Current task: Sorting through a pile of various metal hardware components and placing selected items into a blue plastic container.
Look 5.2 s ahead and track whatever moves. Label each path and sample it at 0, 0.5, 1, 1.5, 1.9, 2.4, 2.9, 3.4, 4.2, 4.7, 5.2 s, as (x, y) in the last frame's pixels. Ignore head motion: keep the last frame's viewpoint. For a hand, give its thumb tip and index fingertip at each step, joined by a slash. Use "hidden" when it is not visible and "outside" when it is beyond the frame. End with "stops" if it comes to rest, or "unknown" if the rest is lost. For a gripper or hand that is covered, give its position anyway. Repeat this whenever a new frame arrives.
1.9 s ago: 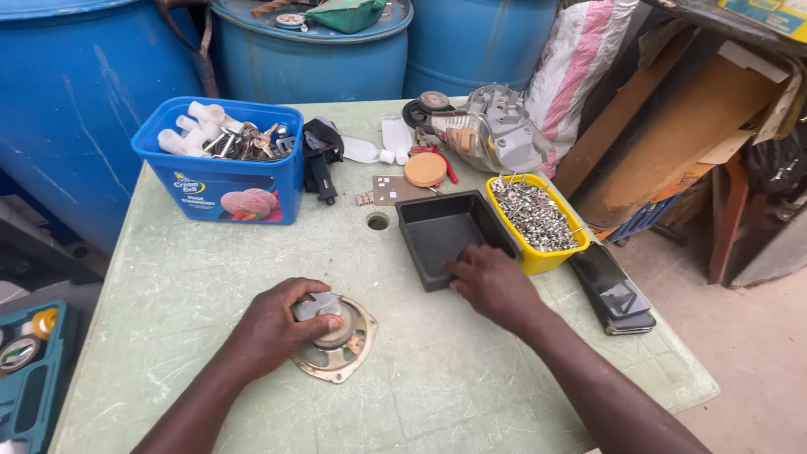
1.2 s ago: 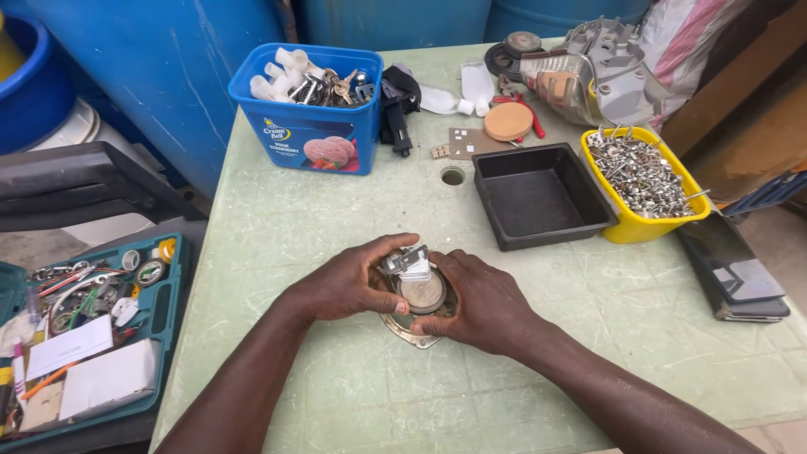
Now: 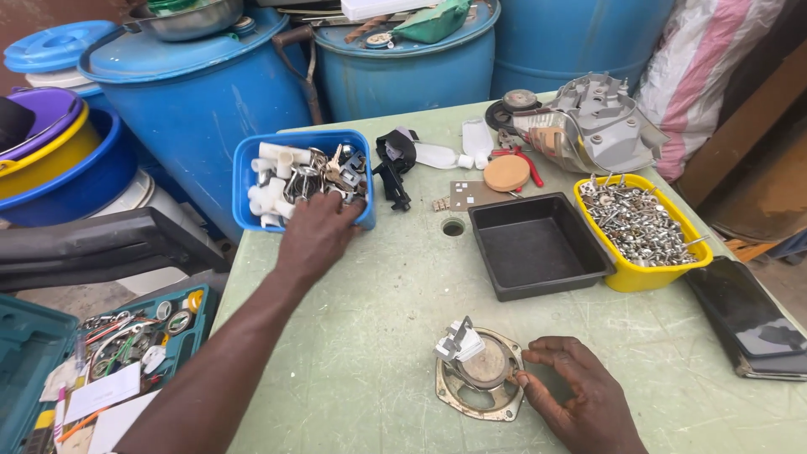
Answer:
blue plastic tub: (303, 180) (332, 233) (333, 232) (337, 232) (339, 235) (314, 246) (314, 246) (319, 241) (312, 244) (323, 237) (324, 239)
pile of assorted metal hardware: (325, 177) (325, 177) (325, 177) (325, 177) (325, 177) (325, 177) (325, 177) (314, 281) (318, 286) (327, 313) (330, 298)
left hand: (360, 227)/(359, 205) (383, 262)/(394, 230) (380, 259)/(389, 247) (388, 264)/(390, 256) (403, 281)/(408, 277) (284, 348)/(217, 328) (311, 401)/(283, 358) (284, 246)/(285, 209) (268, 258)/(282, 221) (286, 257)/(284, 219) (282, 255)/(283, 219)
right hand: (522, 380)/(524, 358) (521, 379)/(521, 358) (524, 379)/(522, 361) (526, 374)/(524, 363) (525, 373)/(523, 368) (532, 359)/(531, 351) (504, 366)/(504, 364) (338, 309)/(341, 275) (366, 318)/(362, 305) (320, 264)/(325, 253) (365, 323)/(342, 295)

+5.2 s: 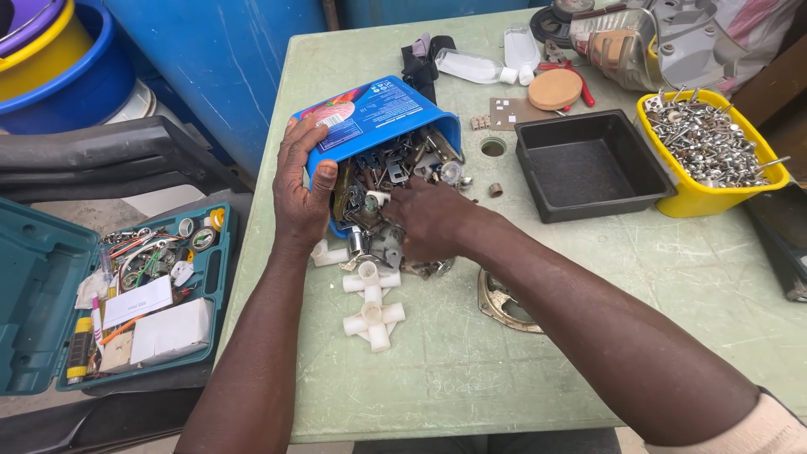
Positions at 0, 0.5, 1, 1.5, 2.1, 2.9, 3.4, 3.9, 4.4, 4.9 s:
yellow-handled screwdriver: (340, 192) (340, 192) (340, 192) (340, 192) (340, 192) (340, 192) (340, 192) (364, 212) (381, 228) (385, 245)
pile of assorted metal hardware: (388, 208) (390, 227) (401, 225) (409, 223) (408, 241) (420, 251) (421, 258) (421, 258) (417, 269) (420, 260)
left hand: (331, 162)/(325, 125) (332, 163)/(326, 126) (336, 166)/(328, 129) (332, 165)/(325, 129) (331, 160)/(322, 126) (305, 123)/(312, 107) (299, 112)/(310, 98) (308, 127)/(314, 108) stops
right hand: (413, 241)/(385, 213) (378, 195)/(386, 175) (358, 155)/(386, 140) (414, 189)/(404, 185) (419, 215)/(404, 208) (423, 224)/(415, 213) (368, 177)/(377, 183) (346, 228)/(350, 210) (382, 250)/(387, 232) (375, 194)/(376, 180)

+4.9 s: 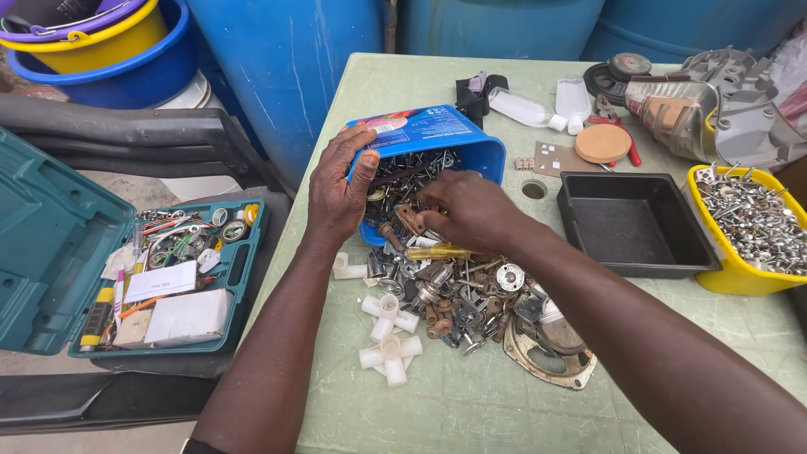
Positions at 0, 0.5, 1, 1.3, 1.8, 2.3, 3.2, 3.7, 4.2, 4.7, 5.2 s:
pile of assorted metal hardware: (454, 288) (459, 297) (459, 301) (455, 303) (454, 310) (452, 287) stops
left hand: (371, 149)/(374, 129) (367, 146)/(372, 126) (367, 142)/(372, 123) (374, 153)/(377, 132) (376, 162)/(375, 135) (379, 162)/(375, 137) (378, 164)/(374, 138) (377, 159)/(374, 135) (381, 163)/(379, 137) (379, 163)/(376, 138) (376, 157)/(375, 133)
right hand: (420, 216)/(422, 202) (429, 254)/(407, 243) (406, 254)/(398, 236) (365, 256)/(376, 219) (397, 286)/(401, 258) (462, 209)/(454, 200) (474, 226)/(447, 214) (477, 202)/(457, 196) (451, 214)/(445, 209) (458, 227)/(444, 220) (493, 250)/(464, 249)

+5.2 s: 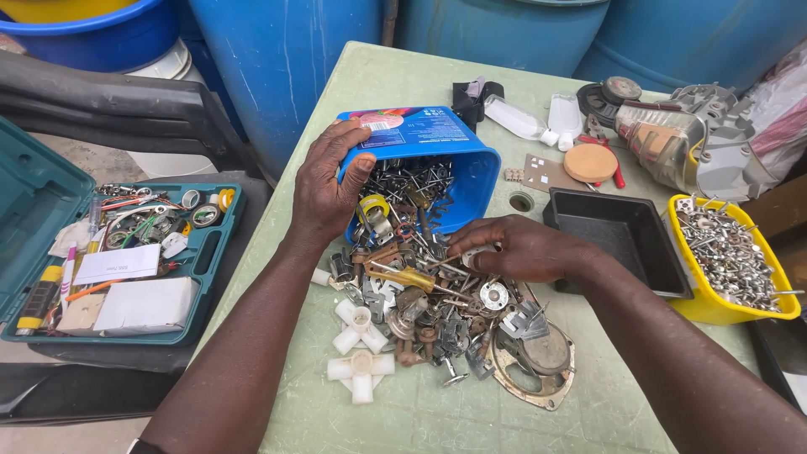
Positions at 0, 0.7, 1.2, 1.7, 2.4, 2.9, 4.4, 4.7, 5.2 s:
yellow tape ring: (373, 207) (373, 207) (373, 207) (373, 207) (375, 174) hidden (426, 176) stops
right hand: (478, 260)/(449, 256) (465, 229)/(439, 223) (458, 233)/(437, 232) (442, 216)/(409, 197) (389, 194)/(391, 187) (391, 206)/(384, 200) (379, 229)/(387, 208) (404, 181)/(407, 181) (418, 243)/(401, 243)

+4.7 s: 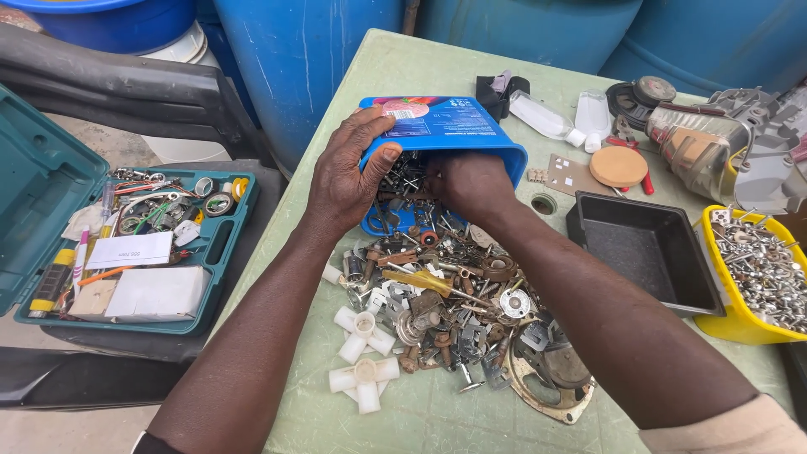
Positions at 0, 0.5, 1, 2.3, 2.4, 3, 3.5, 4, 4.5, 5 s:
right hand: (427, 178)/(429, 178) (441, 244)/(422, 243) (425, 217)/(400, 212) (376, 143)/(393, 144) (384, 186)/(385, 188) (386, 185)/(392, 186) (393, 183)/(393, 183) (384, 184)/(393, 167) (381, 176)/(393, 170) (427, 224)/(426, 225)

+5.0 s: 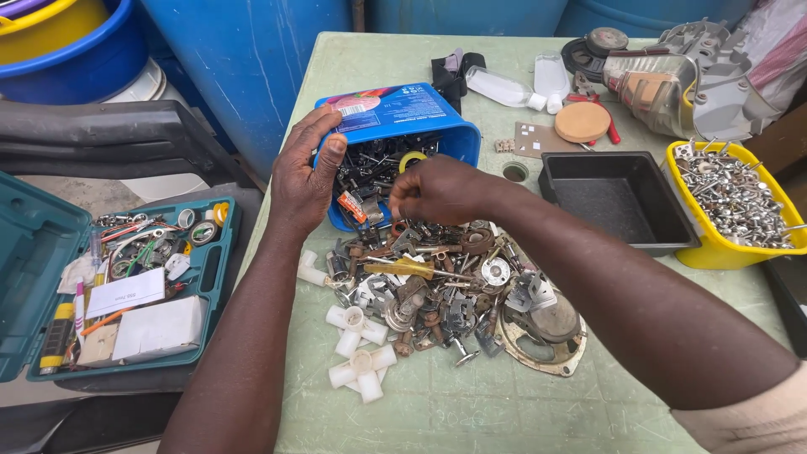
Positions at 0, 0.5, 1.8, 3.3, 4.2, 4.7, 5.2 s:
yellow tape ring: (412, 161) hidden hidden (427, 187) hidden hidden hidden
right hand: (394, 213)/(394, 215) (362, 177)/(368, 184) (393, 172)/(395, 169) (440, 217)/(430, 213) (382, 185)/(373, 177) (383, 185)/(390, 175) (389, 170)/(390, 175)

